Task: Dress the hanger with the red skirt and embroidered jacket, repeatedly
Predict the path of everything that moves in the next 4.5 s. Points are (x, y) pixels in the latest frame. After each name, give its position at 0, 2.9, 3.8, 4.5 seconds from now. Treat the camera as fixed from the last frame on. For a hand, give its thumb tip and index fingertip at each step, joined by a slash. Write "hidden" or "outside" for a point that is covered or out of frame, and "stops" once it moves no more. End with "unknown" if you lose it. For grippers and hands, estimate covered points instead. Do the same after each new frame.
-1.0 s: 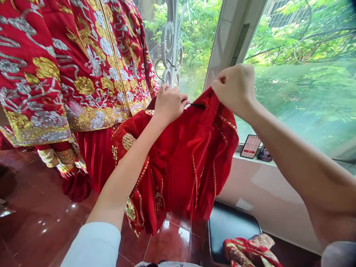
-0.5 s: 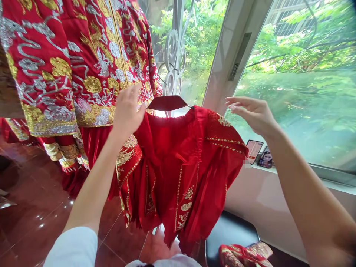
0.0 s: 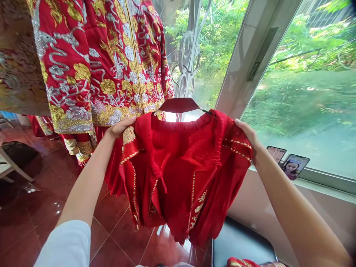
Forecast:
red skirt with gold embroidery: (178, 171) (171, 169) (169, 167) (178, 167)
left hand: (139, 116)/(146, 126) (169, 172)/(170, 175) (171, 198)/(176, 203) (176, 183)/(179, 186)
right hand: (233, 119)/(221, 127) (169, 171)/(169, 173) (173, 189)/(173, 196) (182, 178)/(181, 184)

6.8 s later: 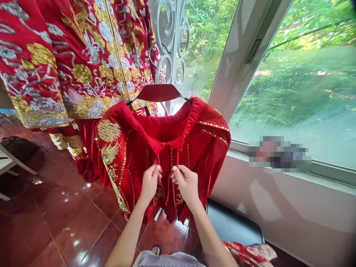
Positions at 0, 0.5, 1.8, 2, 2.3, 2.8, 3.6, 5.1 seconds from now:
red skirt with gold embroidery: (164, 156) (168, 162) (169, 163) (169, 161) (169, 161) (167, 166) (165, 169) (170, 169)
left hand: (160, 165)/(162, 174) (170, 186)/(172, 194) (100, 187)/(112, 182) (96, 190)/(121, 190) (168, 172)/(173, 166) (120, 140)/(118, 147) (160, 134)/(163, 134) (174, 121)/(166, 121)
right hand: (174, 167)/(171, 173) (164, 172)/(162, 180) (164, 181)/(161, 185) (167, 180)/(165, 186) (165, 177)/(165, 185) (203, 140)/(198, 140) (175, 129)/(172, 133) (170, 116)/(168, 125)

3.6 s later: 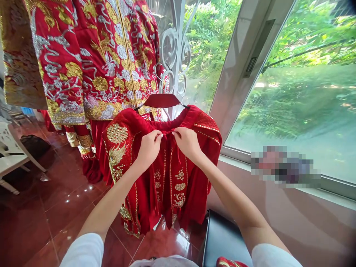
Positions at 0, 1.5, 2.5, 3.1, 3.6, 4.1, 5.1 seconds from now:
left hand: (161, 135)/(164, 136) (172, 123)/(166, 124) (153, 125)/(152, 127) (146, 129)/(147, 132) (136, 107)/(131, 119) unknown
right hand: (175, 132)/(172, 136) (170, 120)/(168, 128) (180, 123)/(181, 124) (180, 121)/(184, 124) (188, 106)/(193, 117) (198, 104)/(199, 114) (172, 139)/(178, 141)

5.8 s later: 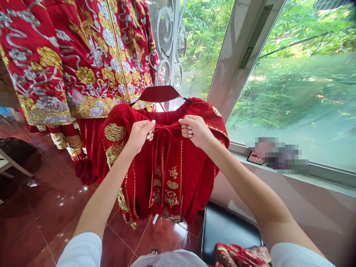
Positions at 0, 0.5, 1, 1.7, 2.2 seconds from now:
red skirt with gold embroidery: (166, 162) (162, 162) (161, 161) (172, 167) (172, 168)
left hand: (160, 122)/(148, 133) (156, 131)/(154, 131) (166, 128)/(165, 132) (164, 129)/(164, 130) (149, 129)/(148, 131)
right hand: (176, 122)/(192, 125) (184, 126)/(186, 127) (167, 138)/(168, 143) (173, 149)/(175, 154) (176, 138)/(176, 142)

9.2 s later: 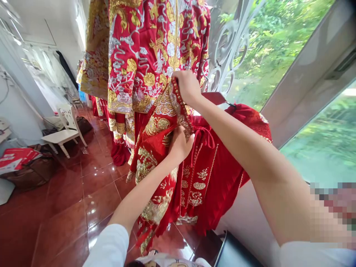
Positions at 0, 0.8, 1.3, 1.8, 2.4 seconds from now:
red embroidered jacket: (159, 163) (153, 150) (162, 156) (161, 160) (167, 162)
left hand: (194, 135)/(190, 132) (144, 113)/(147, 110) (172, 117)/(168, 117) unknown
right hand: (178, 81)/(171, 83) (187, 84)/(179, 83) (186, 85)/(179, 84) (189, 96)/(188, 98) (192, 96)/(186, 101)

